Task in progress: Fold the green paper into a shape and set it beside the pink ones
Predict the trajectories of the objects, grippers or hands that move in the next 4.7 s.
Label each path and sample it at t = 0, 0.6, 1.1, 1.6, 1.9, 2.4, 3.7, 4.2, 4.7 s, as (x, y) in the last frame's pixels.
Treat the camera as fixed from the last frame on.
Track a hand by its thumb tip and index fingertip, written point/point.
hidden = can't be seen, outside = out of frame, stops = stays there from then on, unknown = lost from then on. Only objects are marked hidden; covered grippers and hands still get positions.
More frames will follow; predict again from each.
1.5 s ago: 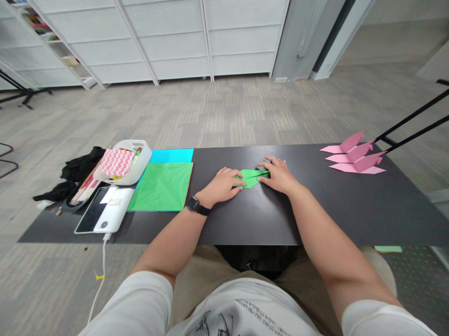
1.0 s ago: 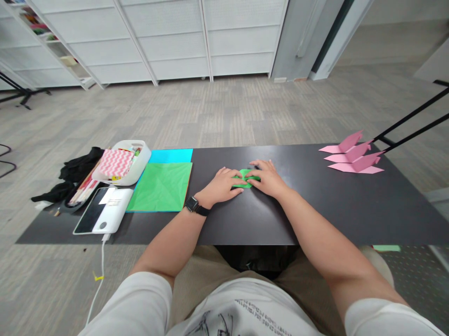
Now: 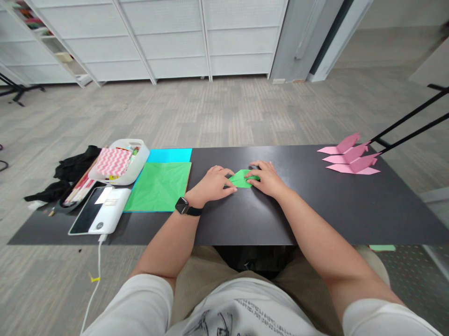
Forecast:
left hand: (236, 189)/(235, 191) (240, 189)/(244, 182) (239, 187)/(244, 180) (241, 189)/(242, 184) (241, 187)/(241, 185) (238, 185)/(238, 184) (239, 182)/(238, 182) (233, 183)/(241, 188) (231, 184)/(240, 189)
right hand: (249, 181)/(245, 178) (252, 176)/(246, 166) (246, 179)/(242, 178) (249, 181)/(241, 179) (247, 181)/(240, 178) (248, 184)/(245, 184) (245, 182)/(246, 183) (245, 183)/(244, 182) (251, 183)/(248, 175)

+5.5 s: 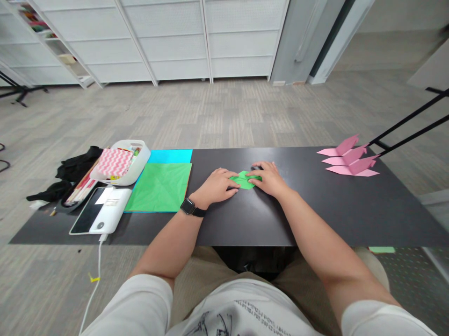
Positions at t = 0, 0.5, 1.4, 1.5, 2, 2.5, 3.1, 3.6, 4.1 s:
left hand: (236, 190)/(240, 189) (237, 182)/(238, 176) (239, 185)/(240, 183) (240, 185)/(240, 183) (238, 181)/(236, 164) (236, 179)/(236, 179) (233, 183)/(236, 183) (235, 191)/(238, 187) (238, 188)/(237, 188)
right hand: (251, 181)/(246, 177) (249, 182)/(244, 178) (251, 178)/(249, 178) (251, 179)/(249, 178) (249, 176)/(248, 179) (248, 178)/(241, 174) (249, 182)/(244, 184) (249, 190)/(246, 190) (247, 187)/(247, 188)

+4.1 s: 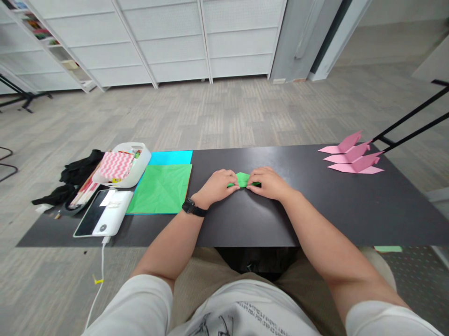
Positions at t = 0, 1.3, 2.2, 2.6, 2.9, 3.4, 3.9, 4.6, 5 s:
left hand: (238, 188)/(238, 188) (237, 188)/(239, 189) (237, 188)/(244, 192) (236, 188)/(244, 193) (234, 189)/(243, 193) (231, 199)/(236, 195) (244, 194)/(249, 188) (236, 184)/(239, 182) (232, 184)/(243, 185)
right hand: (248, 187)/(248, 188) (247, 187)/(250, 187) (246, 187)/(249, 183) (251, 188)/(251, 179) (252, 188)/(247, 178) (252, 188)/(247, 178) (250, 183)/(247, 175) (249, 187)/(241, 184) (251, 184)/(247, 184)

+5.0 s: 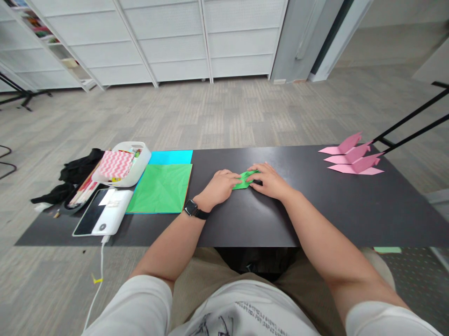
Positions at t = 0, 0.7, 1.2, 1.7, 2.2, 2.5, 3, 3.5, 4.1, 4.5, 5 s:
left hand: (233, 184)/(243, 185) (242, 188)/(247, 187) (243, 187)/(246, 188) (240, 185)/(243, 181) (241, 185)/(243, 182) (240, 186)/(243, 187) (240, 187)/(244, 188) (237, 186)/(245, 189) (232, 186)/(242, 191) (237, 193)/(242, 192) (241, 190)/(241, 188)
right hand: (251, 185)/(247, 184) (250, 186)/(248, 186) (250, 186)/(249, 187) (249, 185)/(249, 185) (249, 184)/(248, 184) (249, 184)/(246, 184) (245, 186)/(244, 184) (246, 185)/(246, 182) (256, 185)/(252, 173) (251, 188)/(247, 184) (250, 185)/(248, 186)

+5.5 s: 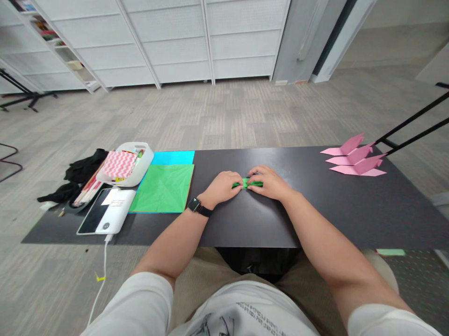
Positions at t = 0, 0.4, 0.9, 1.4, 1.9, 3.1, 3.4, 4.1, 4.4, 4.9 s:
green folded origami paper: (246, 183) (246, 186) (246, 186) (245, 186) (246, 178) (246, 178) (246, 178) (240, 162) (243, 172) (242, 173)
left hand: (241, 187)/(242, 188) (241, 187)/(243, 188) (240, 183)/(247, 178) (239, 183)/(244, 179) (241, 179)/(241, 180) (241, 180)/(245, 174) (242, 179)/(244, 177) (236, 169)/(234, 171) (242, 174)/(240, 174) (241, 175)/(240, 175)
right hand: (249, 187)/(247, 186) (249, 187)/(248, 188) (250, 182)/(249, 184) (251, 184)/(250, 184) (252, 178)/(249, 178) (252, 177)/(252, 179) (250, 178)/(249, 180) (253, 174)/(257, 164) (245, 179)/(246, 174) (249, 179)/(244, 177)

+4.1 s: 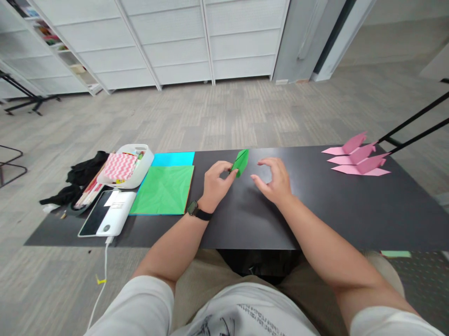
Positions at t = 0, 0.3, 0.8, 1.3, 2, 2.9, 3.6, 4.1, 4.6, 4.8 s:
green folded origami paper: (241, 162) (243, 172) (242, 174) (241, 172) (244, 178) (243, 178) (247, 180) (246, 187) stops
left hand: (236, 169)/(234, 172) (242, 175)/(241, 175) (242, 176)/(240, 176) (242, 177)/(242, 172) (247, 179)/(246, 179) (242, 174)/(234, 181) (239, 178)/(244, 178) (241, 187)/(245, 188) (243, 191)/(245, 182) (242, 191)/(245, 183)
right hand: (253, 175)/(257, 165) (246, 180)/(246, 174) (250, 180)/(244, 178) (250, 181)/(244, 179) (251, 179)/(248, 178) (247, 179)/(248, 180) (253, 178)/(248, 178) (252, 186)/(246, 186) stops

